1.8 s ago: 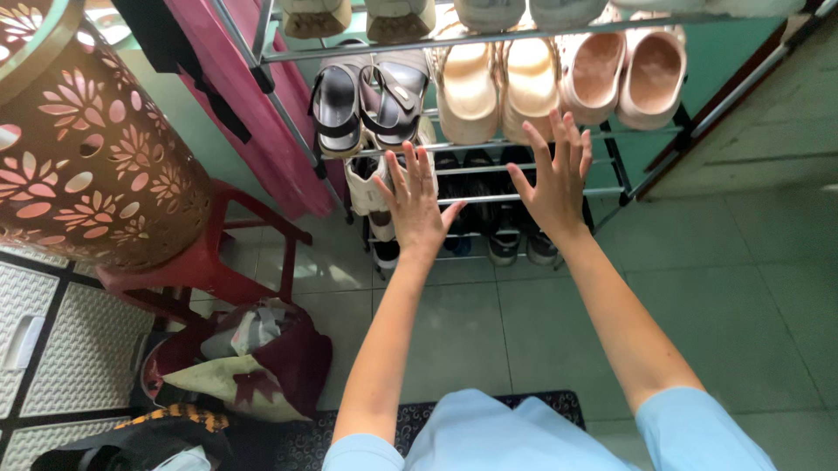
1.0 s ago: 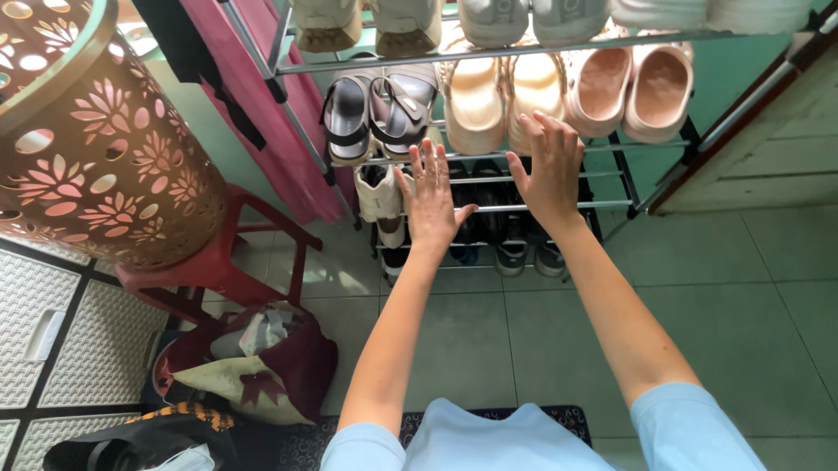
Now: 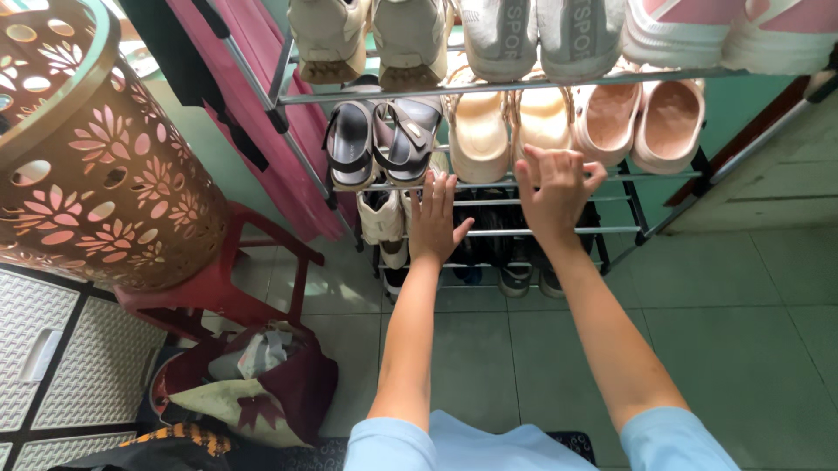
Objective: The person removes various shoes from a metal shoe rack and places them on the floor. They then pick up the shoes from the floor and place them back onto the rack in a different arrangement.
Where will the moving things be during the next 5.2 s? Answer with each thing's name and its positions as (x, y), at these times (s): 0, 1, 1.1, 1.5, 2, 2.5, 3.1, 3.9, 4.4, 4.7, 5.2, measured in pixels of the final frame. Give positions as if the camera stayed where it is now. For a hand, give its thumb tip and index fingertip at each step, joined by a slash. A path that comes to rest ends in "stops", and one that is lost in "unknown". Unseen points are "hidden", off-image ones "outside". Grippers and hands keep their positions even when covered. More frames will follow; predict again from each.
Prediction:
cream braided slide sandal: (479, 124) (479, 139) (479, 152) (477, 148) (479, 145) (483, 152) (501, 312) (481, 296) (484, 349) (487, 360) (487, 360)
cream braided slide sandal: (543, 115) (546, 128) (546, 138) (543, 137) (549, 134) (572, 217) (555, 350) (521, 296) (521, 351) (524, 360) (524, 360)
pale pink clog: (669, 120) (669, 120) (669, 120) (669, 120) (669, 120) (669, 120) (669, 120) (669, 120) (669, 120) (669, 120) (691, 114)
left hand: (471, 220)/(450, 177) (470, 232)/(443, 178) (459, 225)/(441, 177) (467, 221)/(449, 181) (493, 221)/(485, 183) (483, 227)/(482, 200) (472, 381)/(477, 357) (476, 329)/(479, 320) (509, 371)/(516, 347) (571, 252)/(576, 227) (591, 160)/(602, 145)
right hand: (516, 163)/(528, 152) (506, 126)/(520, 136) (503, 136)/(519, 146) (510, 124)/(518, 131) (516, 175)/(538, 137) (555, 296)/(579, 265) (543, 376)/(551, 346) (514, 334)/(515, 310) (527, 329)/(528, 320) (620, 209)/(650, 190) (653, 168)/(664, 152)

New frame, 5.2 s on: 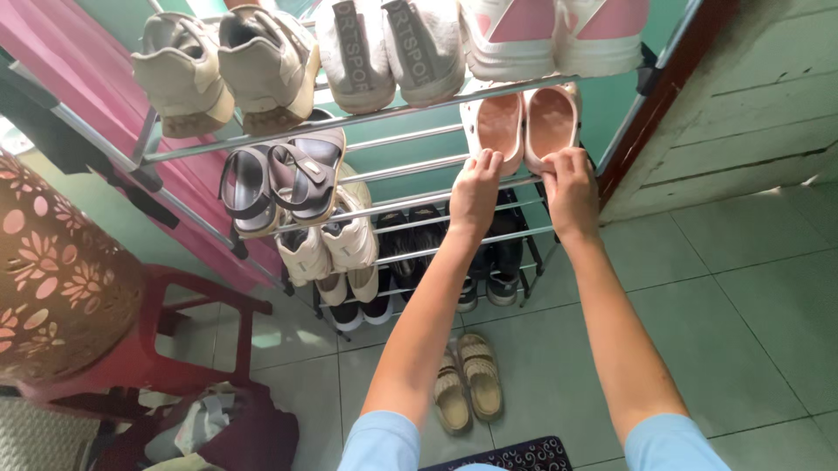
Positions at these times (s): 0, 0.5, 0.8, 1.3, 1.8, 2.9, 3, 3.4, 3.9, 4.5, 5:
pale pink clog: (494, 127) (497, 236) (495, 319) (507, 349) (511, 345) (514, 355) stops
pale pink clog: (551, 123) (554, 239) (535, 330) (540, 349) (547, 348) (565, 375) stops
white and pink sneaker: (511, 37) (511, 37) (511, 37) (511, 37) (511, 37) outside outside (532, 21) (553, 212) (535, 346) (555, 353)
white and pink sneaker: (602, 34) (602, 34) (602, 34) (602, 34) (602, 34) outside outside (642, 31) (646, 222) (580, 364) (590, 373)
left hand: (491, 174)/(497, 159) (484, 339)/(495, 321) (485, 372)/(493, 363) (514, 378)/(524, 364) (515, 390)/(524, 355) (539, 67)/outside (543, 64)/outside (562, 50)/outside (535, 326)/(527, 307) (532, 389)/(532, 370) (553, 387)/(556, 373)
right hand: (543, 174)/(547, 158) (561, 323)/(555, 319) (537, 385)/(539, 375) (549, 371)/(542, 362) (536, 355)/(535, 342) (566, 59)/outside (564, 51)/outside (604, 77)/(663, 41) (586, 320)/(628, 324) (570, 398)/(581, 386) (589, 394)/(592, 386)

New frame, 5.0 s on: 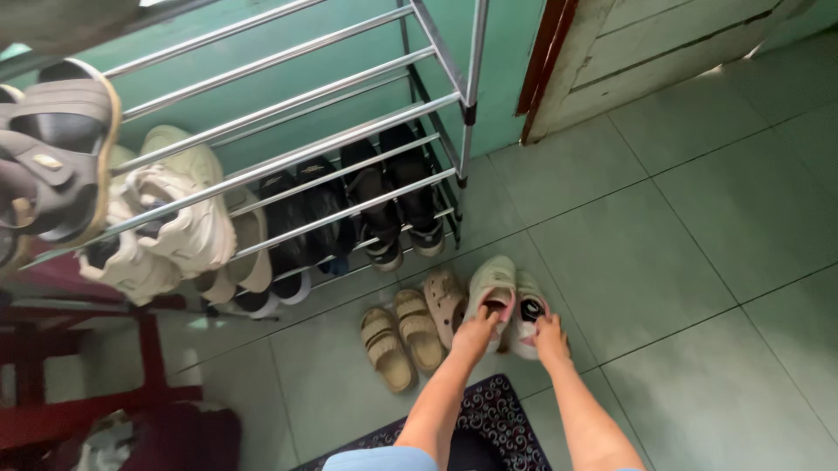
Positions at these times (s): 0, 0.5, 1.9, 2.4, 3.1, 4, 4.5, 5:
white and pink sneaker: (491, 298) (504, 306) outside stops
white and pink sneaker: (529, 314) (538, 318) hidden hidden (471, 419) stops
grey knit sport shoe: hidden hidden outside outside (304, 393) (299, 414) stops
left hand: (493, 332)/(495, 317) (503, 366)/(512, 332) (55, 135)/outside (120, 267)/(38, 247) (320, 395)/(301, 371) (270, 371)/(243, 349) (124, 316)/outside (101, 297)/outside
right hand: (532, 332)/(534, 323) (524, 335)/(530, 319) outside (201, 170)/(222, 154) (323, 364)/(318, 356) (198, 320)/(175, 323) outside outside

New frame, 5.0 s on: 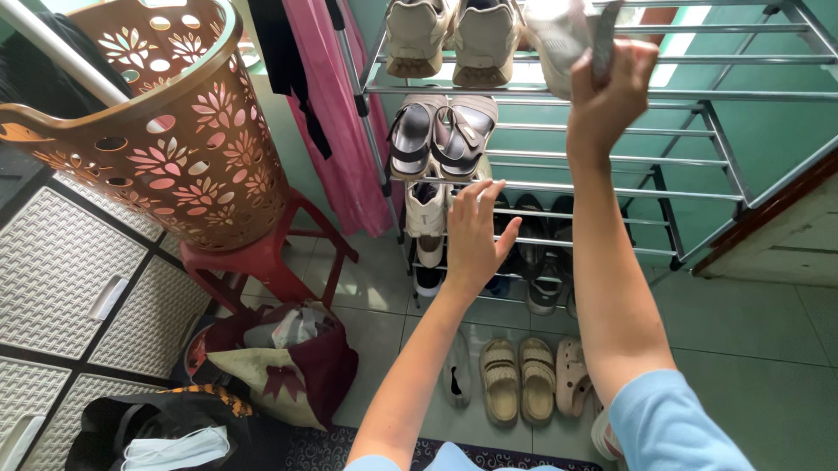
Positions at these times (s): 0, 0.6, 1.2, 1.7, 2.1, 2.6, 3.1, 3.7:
grey knit sport shoe: (456, 368) (456, 368) (456, 368) (450, 333) (453, 356) stops
grey knit sport shoe: (571, 46) (510, 261) (416, 336) (423, 336) (418, 338) (408, 341) stops
beige chunky sneaker: (486, 42) (486, 42) (486, 42) (486, 42) (486, 42) (486, 42) (477, 31) (505, 179)
left hand: (518, 219)/(500, 181) (489, 298)/(475, 265) (432, 358)/(422, 340) (422, 362)/(415, 342) (416, 339)/(406, 326) (443, 191)/(431, 164) (471, 125)/(439, 72) (467, 241)/(454, 212)
right hand: (586, 51)/(596, 55) (544, 320)/(563, 314) (426, 337)/(435, 320) (427, 338)/(434, 334) (433, 303)/(436, 295) (473, 131)/(497, 108) (450, 70)/outside (485, 257)/(525, 241)

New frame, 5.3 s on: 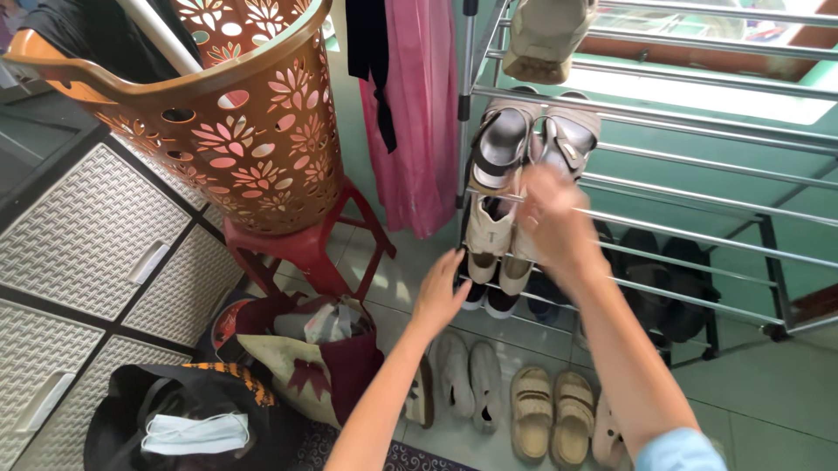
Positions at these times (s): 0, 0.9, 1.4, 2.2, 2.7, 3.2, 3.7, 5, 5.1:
beige chunky sneaker: (546, 39) (617, 148) (527, 372) (523, 361) (513, 367) stops
grey and black strap sandal: (567, 137) (567, 137) (567, 137) (567, 137) (567, 137) (557, 180) (593, 229) (483, 365) (486, 364)
left hand: (467, 286)/(459, 255) (502, 269)/(499, 236) (493, 372)/(491, 352) (485, 393)/(485, 371) (498, 302)/(497, 283) (533, 240)/(530, 213) (535, 287)/(534, 259) (467, 369)/(461, 350) (475, 340)/(469, 320)
right hand: (519, 207)/(515, 193) (631, 218)/(654, 202) (537, 387)/(533, 368) (522, 395)/(521, 373) (545, 264)/(550, 247) (542, 197)/(557, 180) (566, 291)/(591, 296) (487, 354)/(486, 341) (493, 317)/(494, 305)

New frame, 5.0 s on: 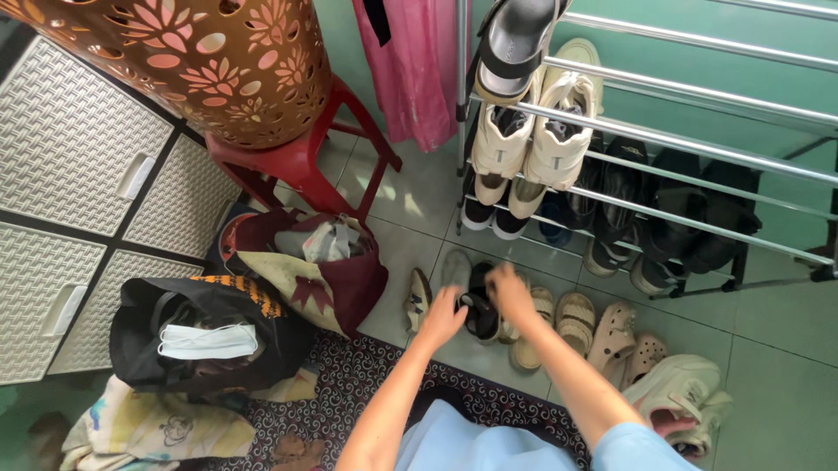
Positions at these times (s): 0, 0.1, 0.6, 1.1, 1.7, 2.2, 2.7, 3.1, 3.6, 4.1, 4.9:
grey and black strap sandal: (515, 46) (515, 46) (525, 26) (545, 62) (500, 308) (466, 278) (443, 282) stops
white lace-up sneaker: (563, 120) (563, 120) (563, 120) (563, 120) (563, 120) (563, 120) (563, 120) (563, 120) (570, 99) (623, 210) (610, 328)
left hand: (466, 307)/(461, 287) (474, 280)/(468, 258) (502, 93)/(504, 49) (541, 112)/(546, 89) (510, 350)/(509, 328) (462, 326)/(460, 304) (456, 327)/(453, 306) (495, 253)/(494, 226) (538, 181)/(545, 134) (569, 304)/(597, 272) (553, 367)/(570, 338)
right hand: (488, 292)/(488, 279) (495, 256)/(496, 243) (518, 91)/(514, 59) (562, 114)/(566, 98) (525, 335)/(520, 326) (466, 291)/(464, 285) (466, 294)/(461, 287) (542, 195)/(553, 175) (547, 157)/(558, 135) (593, 298)/(599, 283) (597, 363)/(604, 349)

